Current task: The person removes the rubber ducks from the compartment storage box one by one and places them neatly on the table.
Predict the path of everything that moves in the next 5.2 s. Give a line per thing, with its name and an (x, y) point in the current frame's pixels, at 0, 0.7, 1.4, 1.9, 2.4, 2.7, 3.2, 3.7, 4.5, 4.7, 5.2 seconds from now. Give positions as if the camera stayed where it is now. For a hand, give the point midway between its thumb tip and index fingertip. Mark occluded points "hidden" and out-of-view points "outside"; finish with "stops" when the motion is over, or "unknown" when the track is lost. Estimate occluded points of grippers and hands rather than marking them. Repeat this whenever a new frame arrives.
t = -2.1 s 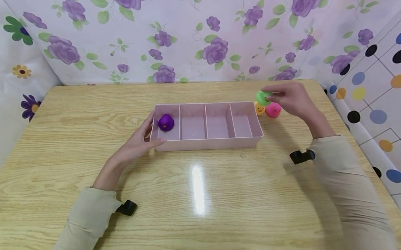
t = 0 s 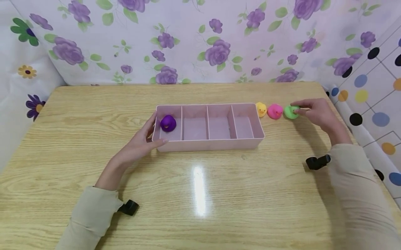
right hand: (288, 108) (285, 109) (286, 95) (265, 94) (245, 96) (234, 97) (217, 98) (204, 99) (176, 107) (173, 108) (168, 110)

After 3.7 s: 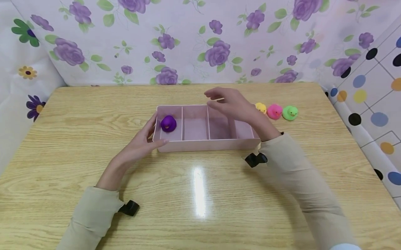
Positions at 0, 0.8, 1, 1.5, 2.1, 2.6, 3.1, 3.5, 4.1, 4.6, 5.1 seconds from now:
right hand: (204, 99) (177, 107) (174, 108) (168, 110) (160, 119) (160, 121) (162, 124) (161, 124) (161, 122) (161, 119) (166, 114)

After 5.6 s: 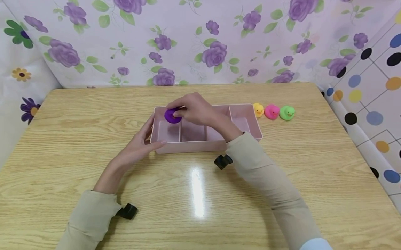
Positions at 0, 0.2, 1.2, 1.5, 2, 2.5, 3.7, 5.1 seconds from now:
purple rubber duck: (173, 115) (179, 114) (209, 105) (218, 103) (228, 103) (237, 101) (264, 100) (302, 105)
right hand: (169, 112) (175, 111) (206, 102) (214, 100) (225, 99) (234, 98) (260, 97) (297, 101)

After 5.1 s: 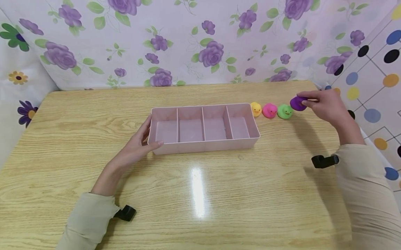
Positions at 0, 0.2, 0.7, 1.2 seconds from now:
purple rubber duck: (299, 103) (301, 105) (302, 109) (302, 113)
right hand: (295, 99) (297, 101) (299, 105) (298, 109)

